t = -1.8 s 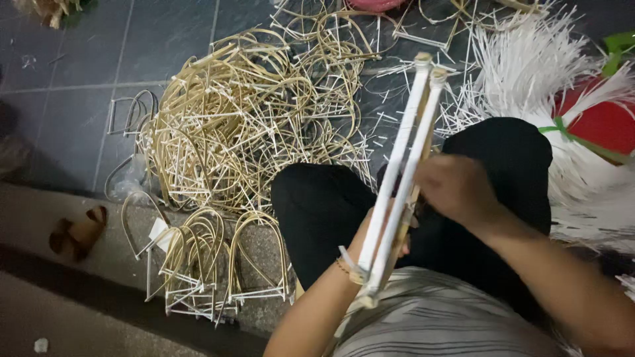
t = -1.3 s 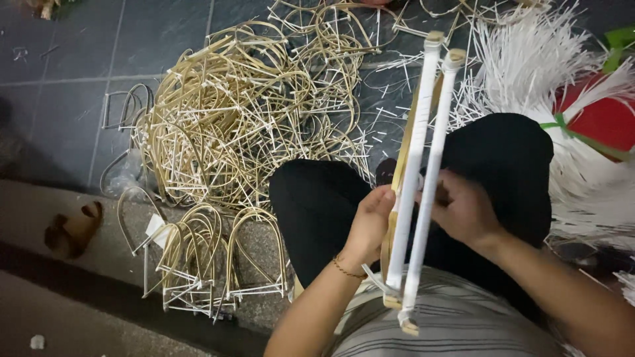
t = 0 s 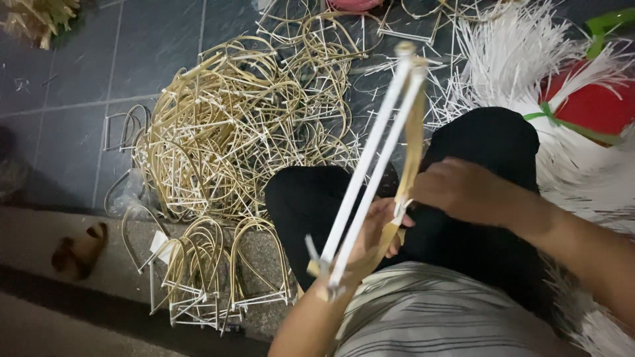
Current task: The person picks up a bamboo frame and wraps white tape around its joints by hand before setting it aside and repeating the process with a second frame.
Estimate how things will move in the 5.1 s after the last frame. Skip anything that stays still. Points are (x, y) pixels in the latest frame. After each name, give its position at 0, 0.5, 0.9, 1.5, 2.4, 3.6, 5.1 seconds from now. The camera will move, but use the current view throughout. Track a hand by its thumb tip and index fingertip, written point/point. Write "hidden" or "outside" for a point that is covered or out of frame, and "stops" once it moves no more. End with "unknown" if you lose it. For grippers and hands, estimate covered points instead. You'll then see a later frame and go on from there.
U-shaped bamboo frame with white crossbars: (382, 178) (348, 200) (361, 160) (349, 154) (390, 170) (386, 184) (386, 213)
white tape strip: (402, 206) (424, 208) (451, 177) (443, 172) (482, 200) hidden hidden
white tape strip: hidden hidden hidden hidden hidden (468, 143) (429, 207)
green-handled scissors: hidden hidden (543, 327) (535, 311) (518, 277) hidden hidden
left hand: (385, 202)/(402, 215) (412, 210)/(423, 219) (423, 201)/(434, 204) (412, 196)/(421, 200) (424, 213)/(433, 202) (345, 187)/(348, 194) (363, 225)/(366, 207)
right hand: (432, 197)/(419, 190) (440, 193)/(439, 192) (535, 279)/(532, 266) (532, 327)/(543, 314) (516, 291)/(525, 270) (469, 156)/(458, 153) (361, 189)/(370, 188)

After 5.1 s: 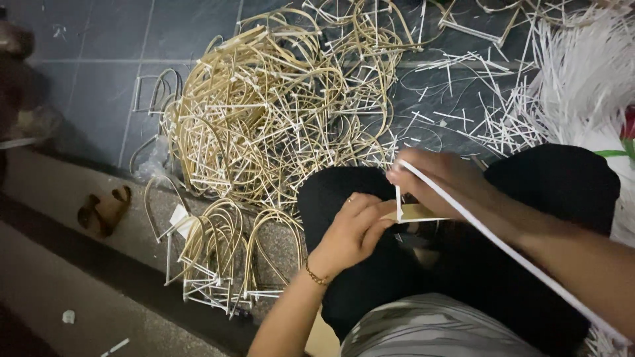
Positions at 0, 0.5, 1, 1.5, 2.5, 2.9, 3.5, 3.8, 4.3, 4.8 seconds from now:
U-shaped bamboo frame with white crossbars: (417, 213) (403, 209) (400, 209) (430, 207) (406, 211) (421, 209) (407, 217) (414, 218) (410, 215) (422, 210)
white tape strip: (466, 213) (402, 222) (398, 206) (413, 267) (415, 230) (403, 243) (426, 152) (399, 156) (394, 213) (406, 230)
left hand: (389, 222)/(395, 204) (390, 221)/(397, 204) (388, 218)/(400, 201) (393, 219)/(402, 200) (395, 224)/(400, 209) (395, 219)/(394, 208) (396, 228)/(396, 213) (397, 233)/(400, 204) (396, 224)/(405, 206) (395, 225)/(401, 210)
right hand: (392, 183)/(402, 183) (413, 200)/(421, 201) (406, 236)/(393, 234) (406, 264)/(403, 248) (421, 221)/(419, 213) (466, 191)/(464, 185) (403, 206)/(399, 203) (393, 185)/(400, 197) (416, 195)/(423, 198) (413, 261)/(413, 251)

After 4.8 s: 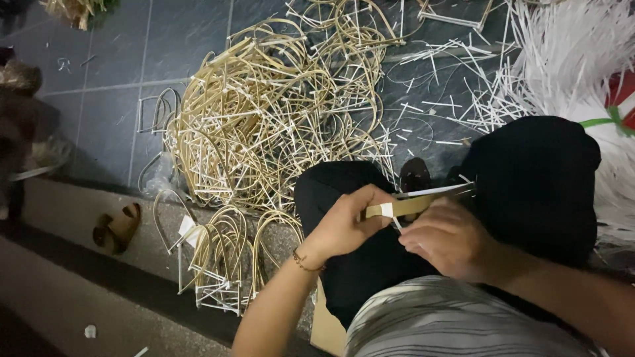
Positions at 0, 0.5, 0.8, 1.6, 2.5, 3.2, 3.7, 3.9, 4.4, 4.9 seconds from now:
U-shaped bamboo frame with white crossbars: (412, 204) (408, 212) (409, 206) (370, 162) (395, 167) (396, 160) (407, 160) (392, 160) (419, 169) (357, 169)
white tape strip: (397, 224) (391, 169) (372, 167) (399, 182) hidden hidden hidden hidden hidden (409, 180)
left hand: (387, 221)/(391, 205) (396, 232)/(393, 208) (378, 212)/(391, 196) (368, 200)/(380, 204) (386, 204)/(396, 204) (389, 203)/(400, 206) (388, 198)/(403, 199) (391, 204)/(400, 204) (392, 194)/(405, 201) (382, 190)/(403, 198)
right hand: (406, 254)/(405, 244) (387, 176)/(393, 189) (388, 188)/(394, 195) (407, 186)/(399, 187) (399, 190)/(399, 177) (404, 190)/(411, 183) (405, 193)/(410, 185) (404, 191)/(408, 182) (416, 191)/(420, 177) (407, 193)/(412, 183)

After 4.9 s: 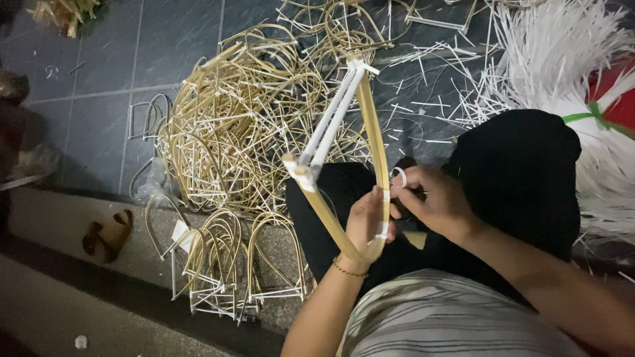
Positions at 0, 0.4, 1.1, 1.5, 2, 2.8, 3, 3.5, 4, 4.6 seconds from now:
U-shaped bamboo frame with white crossbars: (347, 169) (351, 169) (361, 168) (366, 171) (355, 161) (347, 150) (343, 151) (333, 122) (344, 160) (358, 165)
white tape strip: (398, 178) (398, 174) (396, 182) (404, 188) (398, 183) (394, 206) (409, 215) (406, 218) (454, 241) (459, 264)
green-handled scissors: hidden hidden hidden hidden hidden hidden hidden hidden (587, 314) (515, 259)
left hand: (373, 189)/(393, 196) (374, 189)/(395, 197) (376, 190)/(397, 201) (383, 197)/(407, 206) (376, 185)/(389, 194) (381, 179)/(394, 189) (385, 177)/(395, 181) (417, 171)/(424, 173) (439, 182)/(436, 181) (448, 192)/(447, 192)
right hand: (396, 191)/(401, 181) (394, 185)/(397, 181) (402, 191)/(401, 195) (402, 189)/(397, 192) (403, 199)/(411, 186) (421, 223)/(414, 228) (451, 244)/(445, 247) (588, 341)/(599, 333) (573, 322)/(586, 293) (509, 285)/(528, 237)

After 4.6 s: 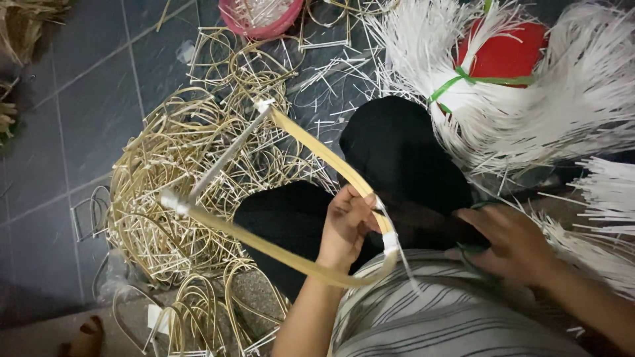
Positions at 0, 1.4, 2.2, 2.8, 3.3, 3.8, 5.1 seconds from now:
U-shaped bamboo frame with white crossbars: (283, 198) (294, 193) (323, 197) (326, 230) (318, 232) (338, 228) (332, 237)
white tape strip: hidden (518, 217) (387, 138) (387, 285) (382, 275) (293, 175) (312, 213)
green-handled scissors: (451, 233) (522, 283) hidden hidden hidden hidden hidden
left hand: (370, 195)/(370, 196) (272, 214)/(264, 204) (282, 217)/(289, 213) (305, 236)/(310, 243) (312, 246)/(307, 228) (318, 251)/(309, 233) (322, 259)/(314, 234)
right hand: (459, 258)/(458, 208) (536, 235)/(540, 230) (388, 150)/(375, 142) (334, 264)/(329, 261) (325, 248)/(320, 250) (301, 197)/(315, 198) (315, 222)/(330, 224)

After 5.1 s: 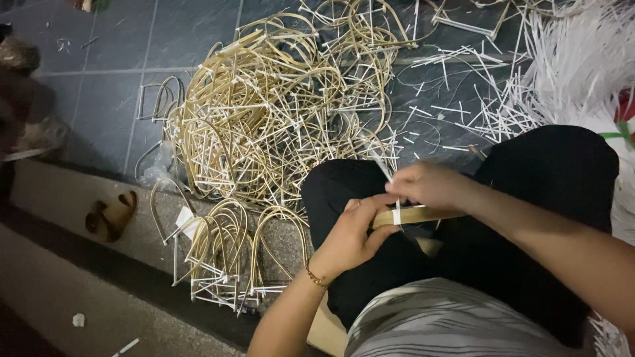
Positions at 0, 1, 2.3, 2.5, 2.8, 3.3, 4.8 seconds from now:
U-shaped bamboo frame with white crossbars: (417, 215) (411, 216) (412, 213) (423, 204) (484, 197) (391, 153) (393, 153)
white tape strip: (391, 183) (409, 164) (391, 175) (406, 167) (405, 181) (406, 181) (404, 191)
left hand: (397, 231)/(399, 204) (400, 232)/(401, 209) (397, 228)/(405, 203) (385, 209)/(396, 191) (364, 174)/(373, 173) (385, 200)/(396, 208) (388, 195)/(398, 200)
right hand: (391, 193)/(403, 201) (402, 185)/(404, 197) (394, 191)/(406, 199) (410, 179)/(415, 182) (461, 154)/(460, 165) (407, 189)/(404, 191) (417, 215)/(411, 201)

